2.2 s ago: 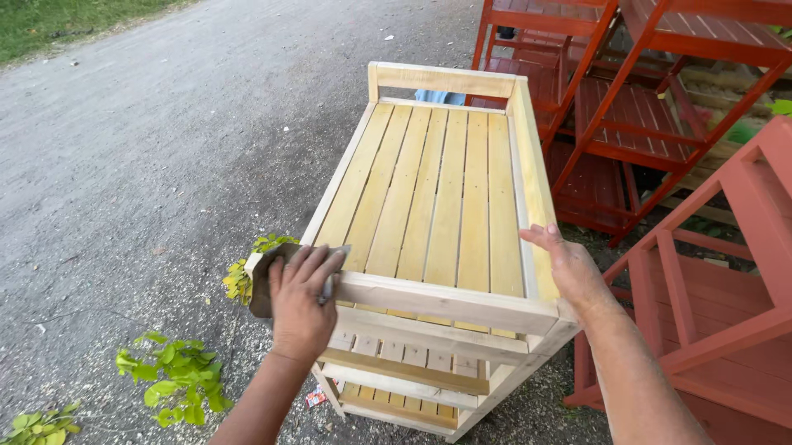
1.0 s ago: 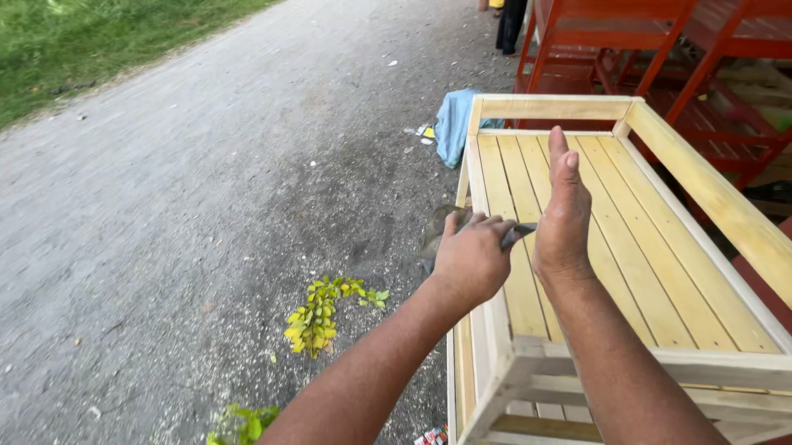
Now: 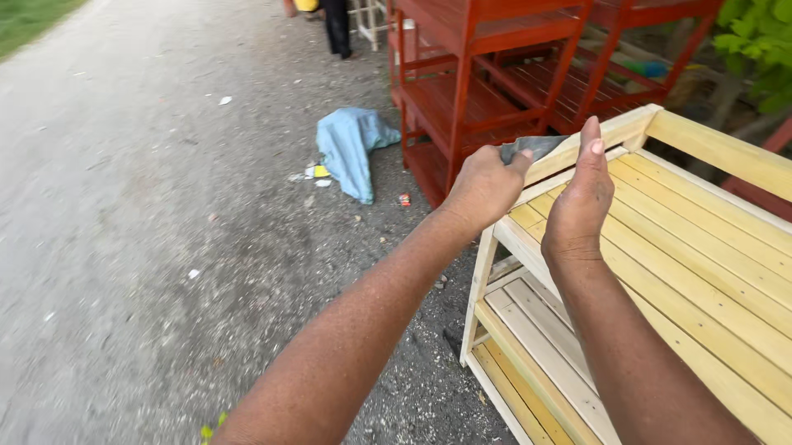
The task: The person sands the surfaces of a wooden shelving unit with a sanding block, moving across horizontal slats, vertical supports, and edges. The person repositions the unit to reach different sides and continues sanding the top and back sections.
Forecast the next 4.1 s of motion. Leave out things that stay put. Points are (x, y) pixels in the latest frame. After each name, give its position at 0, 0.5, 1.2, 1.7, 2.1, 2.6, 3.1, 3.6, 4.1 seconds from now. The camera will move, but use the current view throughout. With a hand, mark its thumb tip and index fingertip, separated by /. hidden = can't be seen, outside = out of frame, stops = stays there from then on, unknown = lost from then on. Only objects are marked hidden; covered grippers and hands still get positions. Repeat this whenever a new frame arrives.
grey sandpaper sheet: (515, 153) (545, 119) (607, 167) (630, 150) (612, 175) (639, 190) (593, 223) (640, 192) (701, 147)
left hand: (528, 154)/(508, 168) (557, 120)/(559, 130) (616, 205)/(642, 211) (609, 186)/(634, 188) (576, 193)/(591, 196) (600, 210)/(616, 218) (553, 234)/(558, 241) (608, 211)/(625, 217) (683, 180)/(713, 183)
right hand: (601, 140)/(592, 118) (650, 77)/(662, 66) (783, 143)/outside outside (771, 135)/outside (725, 135)/outside (690, 170)/(776, 231) (649, 211)/(706, 273) (622, 179)/(674, 228)

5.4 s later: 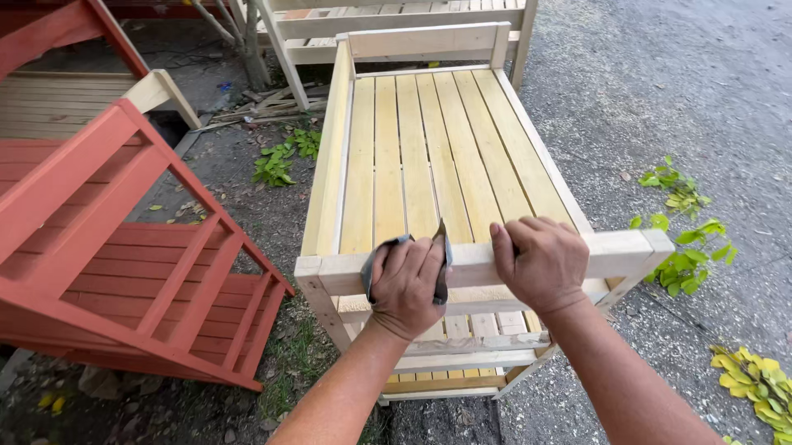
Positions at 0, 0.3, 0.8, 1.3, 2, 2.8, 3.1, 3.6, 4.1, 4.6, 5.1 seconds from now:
grey sandpaper sheet: (396, 260) (390, 163) (364, 38) (296, 4) (296, 39) outside (319, 37) (320, 55) (322, 54) (340, 54) (305, 17)
unpainted slatted wooden shelving unit: (439, 222) (433, 199) (435, 155) (438, 143) (438, 131) stops
left hand: (448, 266)/(441, 238) (436, 178)/(432, 153) (413, 40)/(410, 18) (343, 7)/outside (325, 34)/outside outside (349, 49)/(325, 4) (361, 62)/(346, 20) (363, 56)/(344, 15) (384, 54)/(375, 9) (336, 31)/outside
right hand: (494, 223)/(509, 248) (491, 130)/(504, 152) (504, 16)/(507, 45) outside/(520, 2) outside outside outside outside outside stops

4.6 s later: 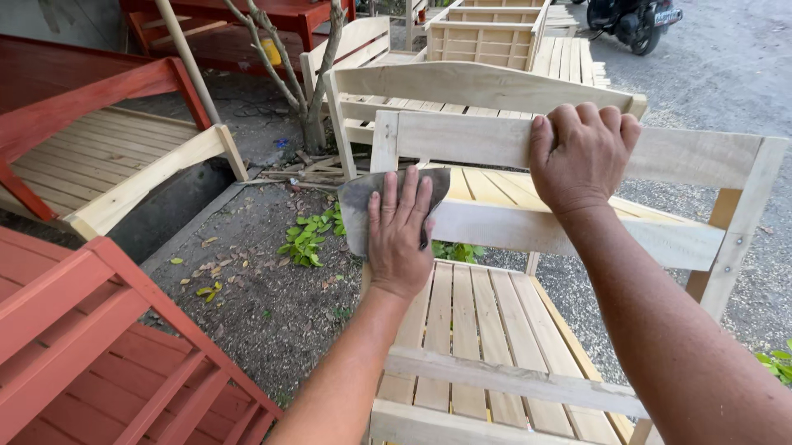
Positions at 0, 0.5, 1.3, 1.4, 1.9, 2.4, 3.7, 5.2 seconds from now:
grey sandpaper sheet: (386, 208) (350, 165) (470, 156) (433, 147) (453, 148) (474, 152) (428, 146) (575, 153)
unpainted slatted wooden shelving unit: (495, 282) (496, 283) (507, 282) (503, 279) (503, 284) (491, 282) (482, 273) (478, 271)
left hand: (442, 213)/(440, 167) (387, 182)/(365, 144) (504, 179)/(523, 135) (472, 173)/(495, 130) (480, 171)/(521, 138) (491, 181)/(540, 146) (470, 157)/(496, 119) (605, 170)/(624, 160)
right hand: (548, 116)/(556, 138) (548, 118)/(558, 139) (567, 125)/(571, 138) (599, 128)/(606, 143) (683, 139)/(676, 157) (647, 157)/(696, 122) (669, 160)/(671, 187) (685, 158)/(680, 184)

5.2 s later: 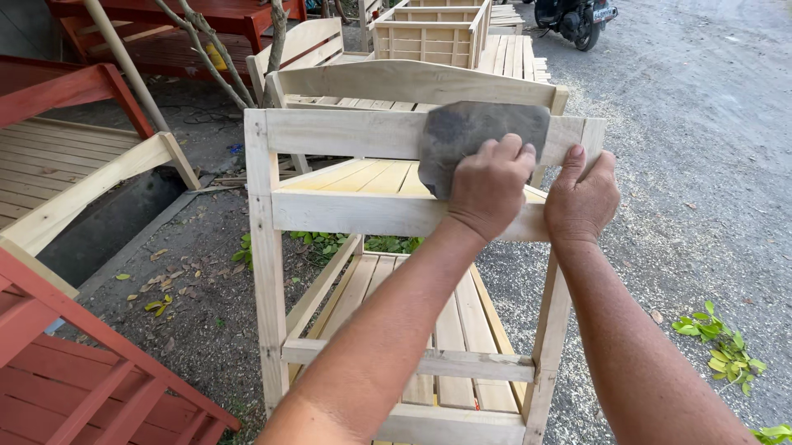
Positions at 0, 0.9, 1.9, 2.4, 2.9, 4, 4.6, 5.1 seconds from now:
grey sandpaper sheet: (478, 143) (396, 133) (522, 141) (515, 138) (395, 139) (505, 136) (261, 131) (546, 128)
left hand: (505, 158)/(521, 147) (439, 181)/(472, 163) (549, 189)/(583, 167) (556, 165)/(584, 142) (461, 147)/(467, 112) (545, 162)/(569, 127) (310, 122)/(306, 92) (587, 165)/(609, 143)
right hand: (578, 143)/(580, 168) (591, 146)/(570, 166) (601, 149)/(572, 161) (604, 150)/(570, 172) (605, 150)/(571, 176) (614, 148)/(577, 166) (589, 151)/(581, 166) (620, 160)/(588, 148)

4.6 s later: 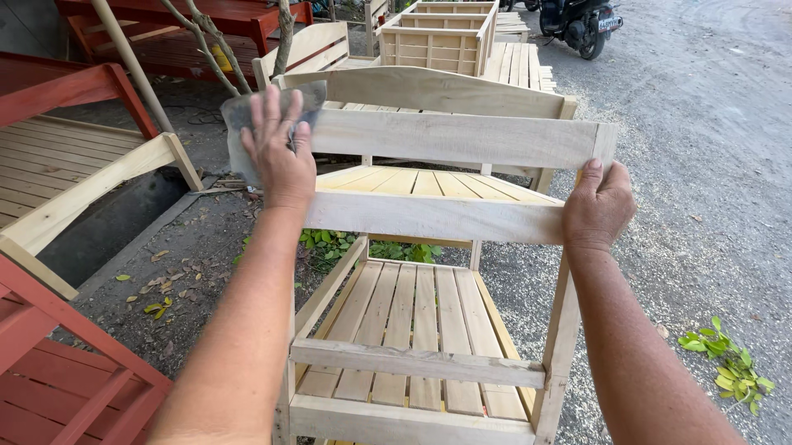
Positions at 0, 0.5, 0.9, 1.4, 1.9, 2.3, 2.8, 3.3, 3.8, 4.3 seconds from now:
grey sandpaper sheet: (270, 131) (556, 134) (358, 122) (371, 200) (350, 206) (389, 204) (386, 189) (292, 264) (305, 262) (309, 227)
unpainted slatted wooden shelving unit: (421, 266) (419, 263) (426, 266) (428, 268) (428, 267) (432, 268) (440, 269) (440, 266) (434, 265) (442, 263)
left hand: (319, 124)/(316, 94) (598, 171)/(620, 149) (394, 147)/(412, 117) (403, 212)/(413, 178) (399, 208)/(393, 174) (408, 221)/(426, 193) (407, 211)/(420, 178) (326, 265)/(313, 230) (338, 258)/(319, 222) (350, 223)/(333, 186)
right hand: (599, 157)/(591, 173) (632, 167)/(599, 155) (590, 167)/(591, 170) (601, 166)/(601, 178) (599, 164)/(601, 175) (601, 163)/(601, 180) (615, 173)/(630, 165) (531, 178)/(561, 151) (361, 214)/(382, 186) (380, 192)/(392, 187)

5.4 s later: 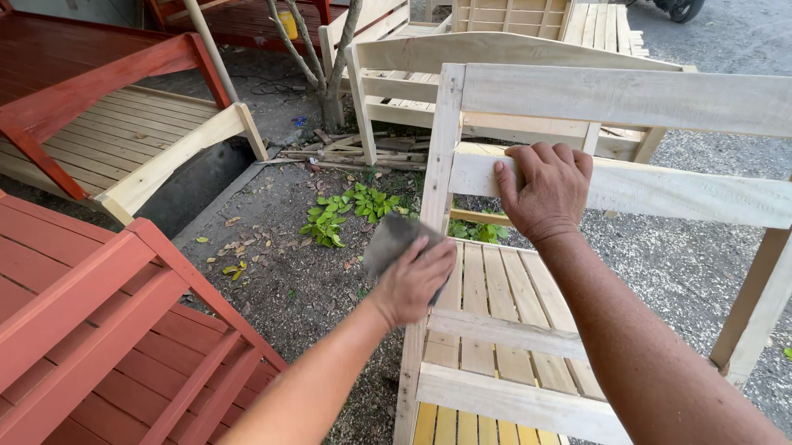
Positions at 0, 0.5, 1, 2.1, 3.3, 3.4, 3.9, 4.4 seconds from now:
grey sandpaper sheet: (403, 252) (413, 239) (413, 235) (441, 113) (399, 288) (403, 241) (396, 260) (395, 295)
left hand: (447, 279)/(456, 254) (447, 283)/(438, 273) (448, 272)/(450, 256) (447, 108)/(430, 78) (436, 284)/(429, 250) (441, 245)/(433, 212) (441, 262)/(430, 226) (438, 284)/(423, 253)
right hand: (501, 162)/(512, 160) (507, 159)/(518, 159) (512, 155)/(521, 159) (507, 156)/(519, 158) (497, 138)/(512, 141) (496, 138)/(513, 140) (494, 136)/(511, 137) (503, 134)/(515, 126)

